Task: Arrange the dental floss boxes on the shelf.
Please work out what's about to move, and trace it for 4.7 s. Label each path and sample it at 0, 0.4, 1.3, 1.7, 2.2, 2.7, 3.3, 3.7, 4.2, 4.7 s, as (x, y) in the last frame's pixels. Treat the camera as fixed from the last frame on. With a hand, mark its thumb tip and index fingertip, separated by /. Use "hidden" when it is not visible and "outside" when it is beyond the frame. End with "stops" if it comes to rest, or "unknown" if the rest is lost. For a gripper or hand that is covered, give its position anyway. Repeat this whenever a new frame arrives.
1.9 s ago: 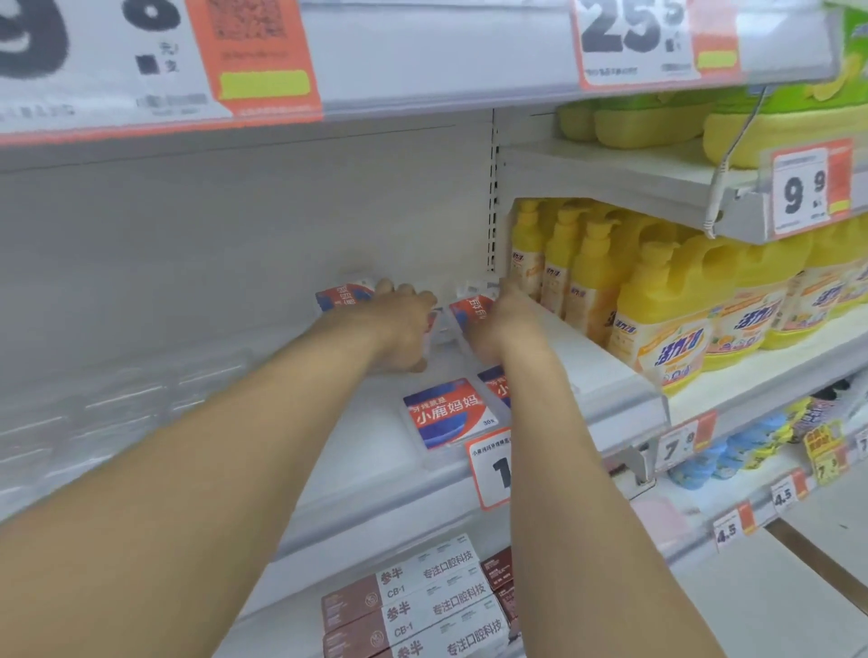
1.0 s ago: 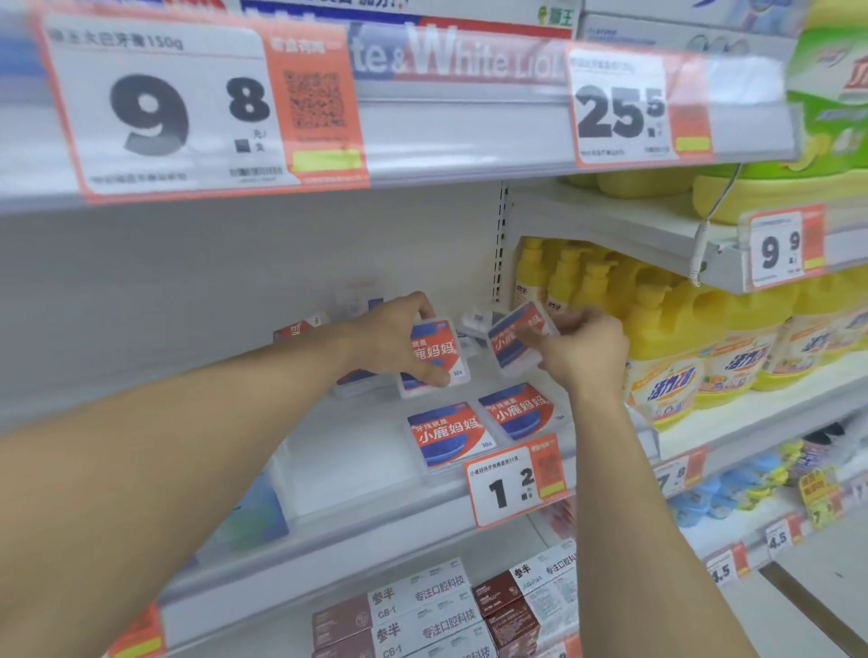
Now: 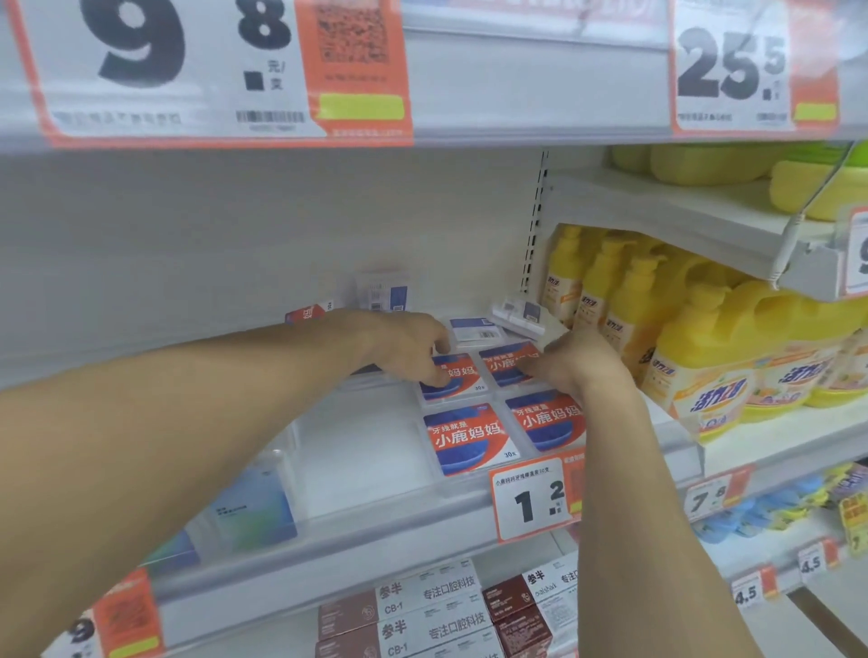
red and blue dental floss box: (366, 372) (366, 372) (366, 372) (366, 372) (366, 372) (368, 326) (474, 373) (483, 340) (473, 361) (470, 361)
red and blue dental floss box: (475, 330) (475, 330) (475, 330) (475, 330) (456, 320) (500, 320) (569, 359) (560, 394) (549, 365) (534, 354)
left hand: (455, 380)/(452, 350) (466, 394)/(445, 367) (470, 406)/(460, 371) (451, 347)/(438, 327) (347, 402)/(374, 312) (361, 315)/(358, 305) (453, 356)/(476, 336) (488, 333)/(462, 274) (487, 372)/(464, 334) (454, 400)/(463, 342)
right hand: (519, 364)/(544, 351) (513, 369)/(513, 347) (521, 378)/(527, 355) (529, 346)/(540, 328) (428, 346)/(449, 314) (488, 319)/(511, 306) (550, 346)/(601, 320) (557, 386)/(597, 365) (567, 342)/(590, 341) (522, 363)/(557, 330)

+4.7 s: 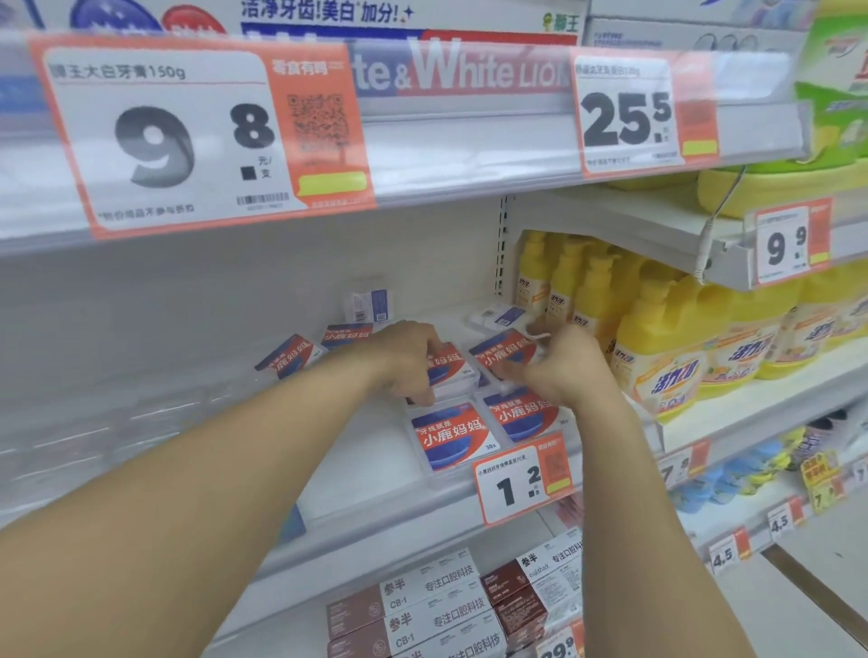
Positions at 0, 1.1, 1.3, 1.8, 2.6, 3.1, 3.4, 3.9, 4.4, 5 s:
red and blue dental floss box: (446, 366) (432, 370) stops
red and blue dental floss box: (287, 357) hidden hidden (282, 364) (442, 358) (472, 437) (460, 428) stops
red and blue dental floss box: (499, 319) (499, 319) (491, 318) (496, 302) (558, 343) (542, 406) (536, 398) (551, 388) (553, 409) (529, 396)
left hand: (437, 402)/(442, 348) (433, 402)/(427, 351) (435, 362)/(410, 336) (326, 359)/(306, 310) (468, 394)/(437, 340) (508, 476)/(486, 402) (481, 466)/(438, 390) (482, 447)/(436, 393) stops
right hand: (495, 363)/(526, 330) (493, 357)/(517, 342) (507, 303)/(516, 306) (487, 310)/(502, 287) (541, 355)/(564, 336) (538, 454)/(543, 398) (532, 436)/(545, 380) (569, 380)/(593, 343) (548, 349)/(549, 357) (530, 411)/(544, 357)

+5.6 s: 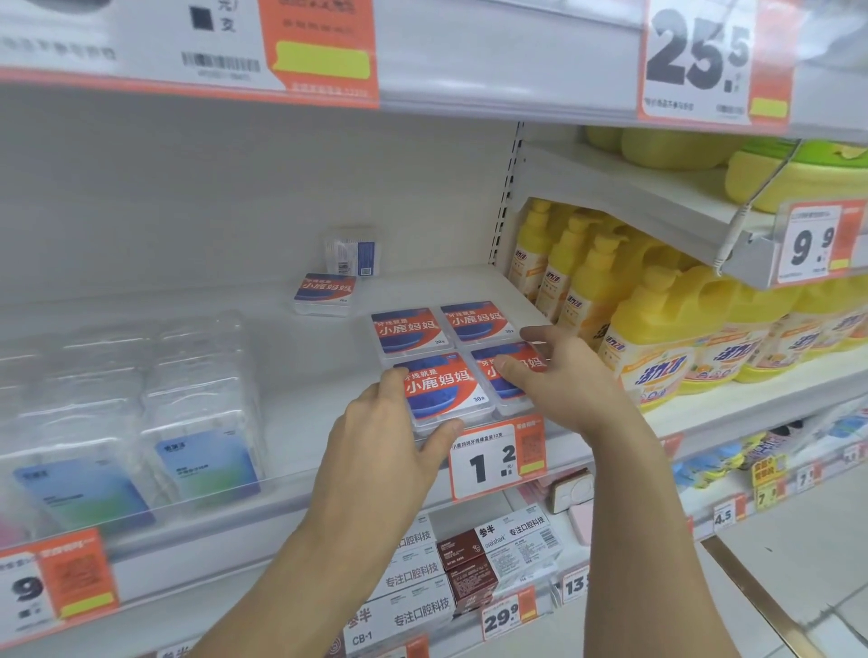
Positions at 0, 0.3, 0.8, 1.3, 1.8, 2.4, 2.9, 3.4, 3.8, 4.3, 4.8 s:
red and blue dental floss box: (325, 292) (325, 292) (325, 292) (325, 292) (325, 292) (328, 288) (322, 297) (412, 254) (459, 348) (459, 367) (444, 375)
red and blue dental floss box: (353, 254) (353, 254) (353, 254) (353, 254) (353, 254) (348, 252) (461, 232) (538, 262) (547, 324) (525, 344) (517, 357)
left hand: (469, 416)/(417, 358) (458, 414)/(412, 353) (424, 342)/(393, 306) (435, 354)/(414, 322) (437, 356)/(417, 323) (316, 307)/(292, 288) (376, 299)/(333, 280) (478, 254)/(424, 257) (459, 324)/(441, 308) (471, 420)/(458, 344) (456, 417)/(446, 356)
right hand: (501, 351)/(521, 322) (493, 352)/(520, 325) (499, 325)/(496, 309) (492, 337)/(492, 321) (473, 333)/(480, 311) (369, 272)/(356, 225) (456, 246)/(469, 211) (547, 262)/(565, 247) (572, 295)/(583, 309) (549, 315)/(559, 317) (532, 353)/(544, 343)

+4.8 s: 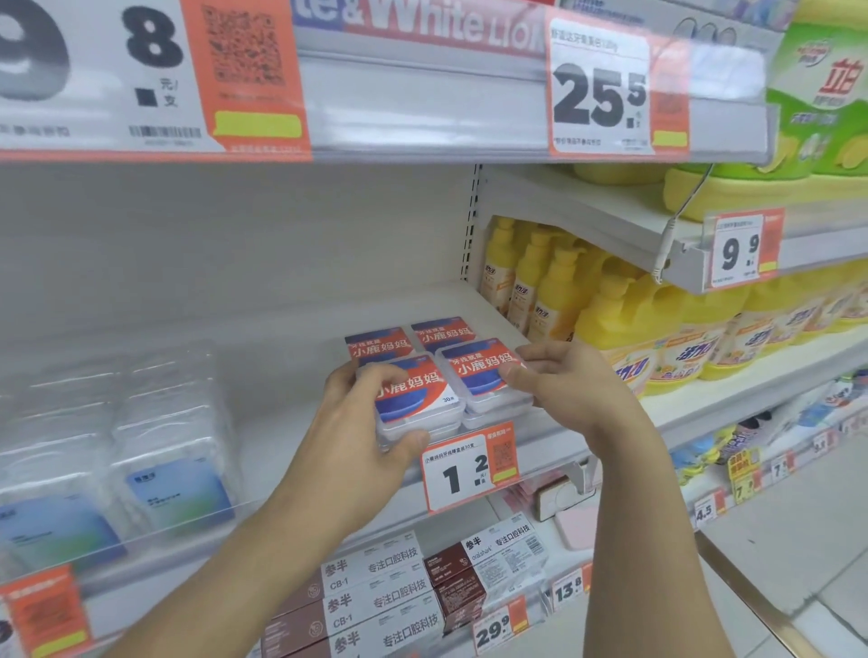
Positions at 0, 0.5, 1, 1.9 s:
right hand: (497, 364)/(511, 354) (464, 413)/(498, 361) (481, 431)/(489, 342) (478, 423)/(489, 350)

